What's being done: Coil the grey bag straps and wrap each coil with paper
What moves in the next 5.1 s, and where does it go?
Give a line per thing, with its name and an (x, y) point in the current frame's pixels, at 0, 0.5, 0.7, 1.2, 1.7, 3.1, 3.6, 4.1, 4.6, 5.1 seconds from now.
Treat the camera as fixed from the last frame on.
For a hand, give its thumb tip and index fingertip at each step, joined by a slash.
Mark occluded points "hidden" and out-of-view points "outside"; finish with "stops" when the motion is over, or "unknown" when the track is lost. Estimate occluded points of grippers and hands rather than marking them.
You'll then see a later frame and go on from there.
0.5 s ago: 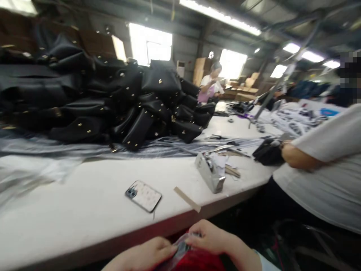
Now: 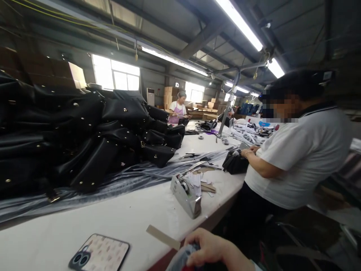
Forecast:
grey bag strap in clear sleeve: (180, 258) outside outside outside (165, 252) hidden hidden outside outside outside
right hand: outside/(186, 260) outside/(186, 270) outside/(181, 257) outside outside unknown

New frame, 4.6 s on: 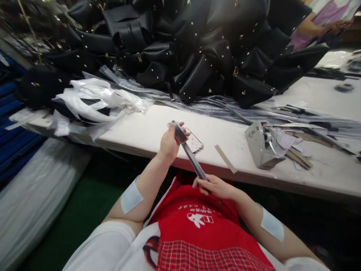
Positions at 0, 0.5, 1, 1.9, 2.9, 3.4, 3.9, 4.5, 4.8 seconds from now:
grey bag strap in clear sleeve: (189, 153) (198, 168) (201, 182) (193, 188) hidden hidden (192, 200) (198, 196) (199, 195)
tan and white paper strip: (226, 159) (226, 159) (226, 159) (221, 148) hidden hidden (182, 187) (195, 179) (196, 180)
left hand: (173, 123)/(185, 128) (200, 150)/(198, 172) (200, 168)/(205, 162) (195, 174)/(192, 181) unknown
right hand: (199, 180)/(196, 188) (207, 162)/(207, 170) (200, 181)/(206, 181) (229, 153)/(230, 157) unknown

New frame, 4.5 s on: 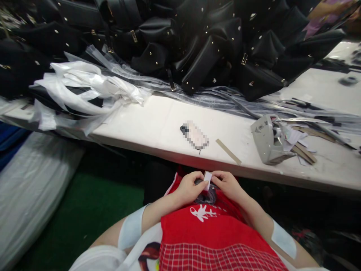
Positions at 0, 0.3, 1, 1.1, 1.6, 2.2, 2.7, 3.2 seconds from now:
grey bag strap in clear sleeve: (207, 195) (208, 194) (206, 188) (211, 185) (223, 182) (224, 173) (216, 167) (217, 170)
tan and white paper strip: (208, 180) (209, 180) (213, 181) (217, 178) (229, 182) (232, 175) (220, 168) (219, 167)
left hand: (206, 182)/(205, 185) (209, 185)/(206, 185) (211, 180)/(211, 175) (214, 179)/(213, 173) (223, 181)/(220, 176) (225, 178)/(222, 170) (216, 172)/(214, 163) (216, 168)/(215, 163)
right hand: (210, 176)/(209, 183) (210, 181)/(210, 183) (219, 190)/(209, 179) (232, 183)/(224, 171) (289, 144)/(282, 149) (265, 169)/(262, 171) (222, 177)/(220, 179) (221, 176)/(220, 181)

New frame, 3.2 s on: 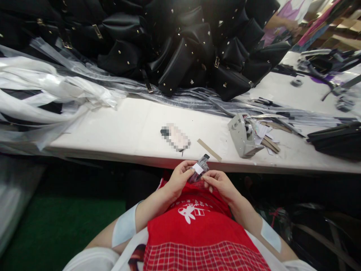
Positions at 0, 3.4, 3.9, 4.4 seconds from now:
grey bag strap in clear sleeve: (199, 170) (183, 135) (143, 165) (207, 196)
left hand: (197, 169)/(197, 164) (179, 141)/(180, 139) (156, 197)/(161, 194) (188, 183)/(188, 184)
right hand: (202, 177)/(202, 181) (219, 152)/(209, 151) unknown

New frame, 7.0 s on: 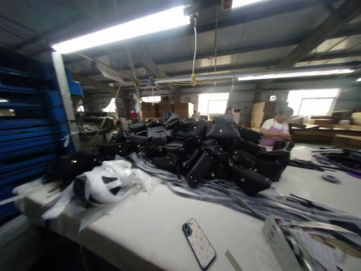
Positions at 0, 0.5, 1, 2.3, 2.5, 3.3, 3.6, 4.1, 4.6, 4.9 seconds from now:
grey bag strap in clear sleeve: hidden hidden outside outside (228, 260) outside outside outside outside outside
tan and white paper strip: (233, 261) (233, 261) (233, 261) (233, 261) (233, 261) (233, 261) (233, 261) (233, 261) (241, 267) (242, 260)

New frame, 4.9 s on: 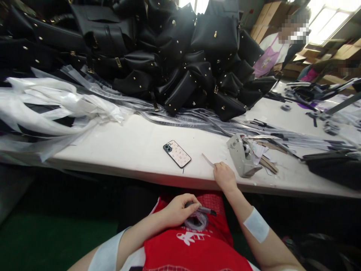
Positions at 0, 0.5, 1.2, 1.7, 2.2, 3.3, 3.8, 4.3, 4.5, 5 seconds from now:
grey bag strap in clear sleeve: (197, 219) (198, 214) (199, 216) (203, 221) (204, 216) (202, 203) (205, 205) (209, 196) (208, 193) (206, 186)
tan and white paper strip: (209, 161) (201, 222) (214, 212) (231, 207) (216, 208) (233, 198) (244, 204) (252, 195) (232, 192) (221, 188)
left hand: (200, 206)/(199, 210) (201, 199)/(202, 206) (202, 202)/(203, 209) (210, 219)/(206, 220) (203, 213)/(201, 212) (209, 200)/(207, 194) (209, 202)/(207, 198) (215, 200)/(212, 194) (210, 197)/(211, 188) (205, 191)/(206, 183)
right hand: (215, 168)/(214, 169) (215, 218)/(221, 223) (207, 213)/(212, 214) (206, 199)/(206, 212) (208, 204)/(206, 210) (241, 177)/(237, 169) (256, 160)/(255, 162) (256, 173)/(256, 178) (246, 176)/(247, 181) (210, 191)/(213, 197)

